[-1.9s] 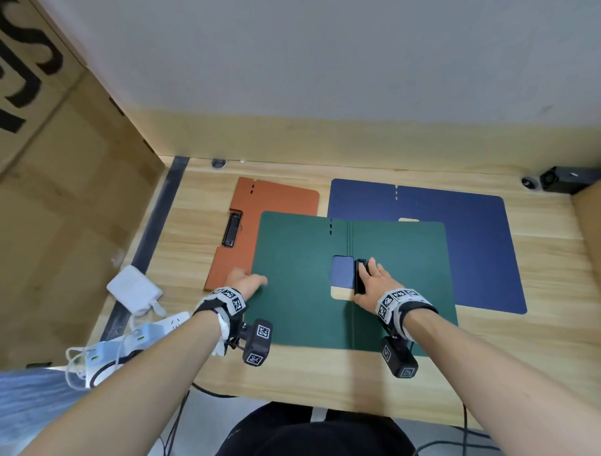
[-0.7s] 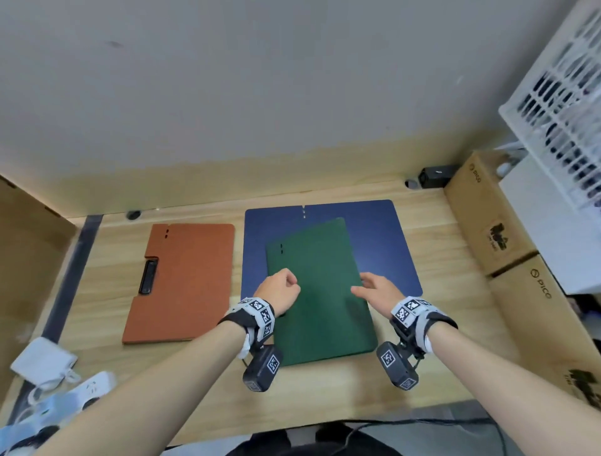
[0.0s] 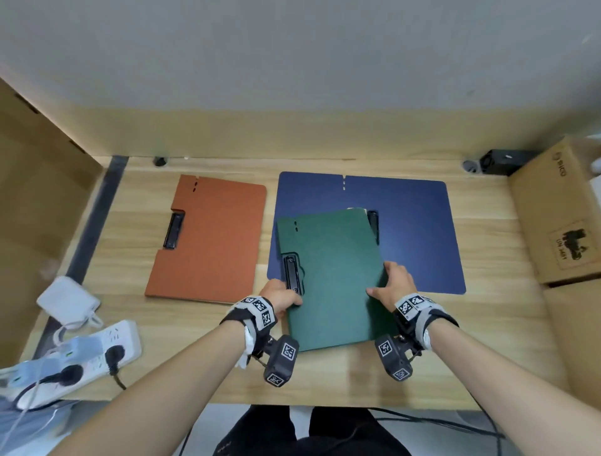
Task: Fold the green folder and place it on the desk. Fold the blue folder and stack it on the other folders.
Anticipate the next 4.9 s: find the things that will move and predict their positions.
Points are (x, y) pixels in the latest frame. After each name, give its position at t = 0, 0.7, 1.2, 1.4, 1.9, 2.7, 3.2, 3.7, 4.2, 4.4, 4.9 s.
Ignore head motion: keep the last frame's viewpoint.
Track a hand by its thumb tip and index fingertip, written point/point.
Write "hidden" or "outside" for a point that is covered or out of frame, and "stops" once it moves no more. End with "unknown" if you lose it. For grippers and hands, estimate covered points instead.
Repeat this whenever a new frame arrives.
green folder: (333, 279) (234, 241) (233, 246) (232, 246) (226, 246) (204, 237) stops
blue folder: (399, 230) (399, 230) (399, 230) (399, 230) (399, 230) (363, 241) (341, 236) (345, 236) (356, 234) (352, 237) (338, 247)
left hand: (300, 302)/(293, 299) (173, 251)/(162, 234) (174, 249)/(163, 238) (175, 248)/(162, 240) (189, 238)/(184, 218) (287, 245)/(279, 246) (270, 232)/(265, 221) (322, 210)/(312, 216) (331, 238)/(332, 236) (318, 268)/(309, 260) (308, 263)/(310, 257)
right hand: (367, 293)/(380, 275) (239, 257)/(267, 233) (233, 260)/(262, 239) (233, 260)/(262, 238) (269, 253)/(284, 229) (388, 279)/(392, 260) (367, 282)/(369, 266) (361, 255)/(360, 246) (413, 221)/(404, 226) (401, 247)/(399, 249) (384, 256)/(386, 267)

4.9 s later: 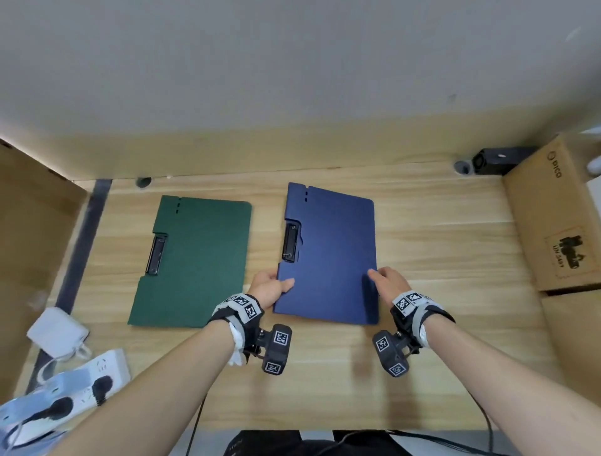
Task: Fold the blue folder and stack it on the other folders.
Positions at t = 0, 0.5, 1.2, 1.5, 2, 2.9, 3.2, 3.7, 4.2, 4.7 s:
green folder: (195, 260) (195, 260) hidden hidden hidden hidden (333, 179) (334, 199) (326, 208) (326, 205)
blue folder: (330, 256) (241, 250) (189, 262) (194, 262) (215, 263) (299, 224) (324, 228) (326, 252) stops
orange folder: hidden hidden hidden hidden hidden (308, 132) (330, 170) (329, 192) (320, 202) (322, 201)
left hand: (291, 284)/(293, 277) (194, 283)/(195, 275) (153, 282)/(142, 270) (173, 252)/(159, 258) (196, 237)/(192, 250) (262, 214)/(256, 203) (282, 238)/(277, 210) (291, 239)/(278, 203) (255, 166)/(266, 179) (252, 177)/(273, 168)
right hand: (370, 271)/(373, 281) (278, 270)/(294, 263) (231, 281)/(249, 273) (231, 274)/(246, 264) (250, 275)/(272, 264) (340, 232)/(348, 222) (369, 236)/(378, 222) (380, 194)/(397, 188) (393, 190)/(386, 195) (395, 184)/(386, 180)

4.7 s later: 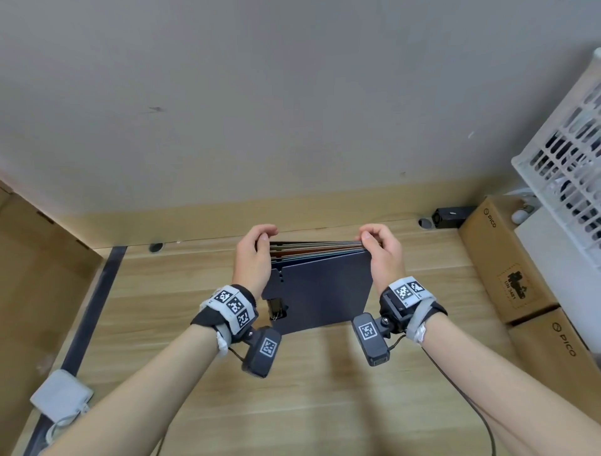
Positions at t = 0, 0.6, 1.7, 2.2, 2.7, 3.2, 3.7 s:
green folder: (317, 257) hidden (315, 239) hidden hidden hidden hidden
blue folder: (320, 291) (328, 287) (317, 278) (227, 274) (166, 289) (148, 287) (147, 288)
orange folder: (315, 251) hidden (313, 235) hidden hidden hidden hidden
left hand: (262, 236)/(277, 229) (315, 255)/(293, 254) (283, 300)/(274, 274) (193, 286)/(188, 263) (129, 287)/(129, 272) (116, 282)/(115, 272) (115, 282)/(108, 278)
right hand: (366, 236)/(360, 233) (356, 262)/(363, 246) (355, 285)/(353, 274) (265, 279)/(262, 268) (197, 287)/(200, 288) (176, 282)/(187, 284) (175, 282)/(187, 285)

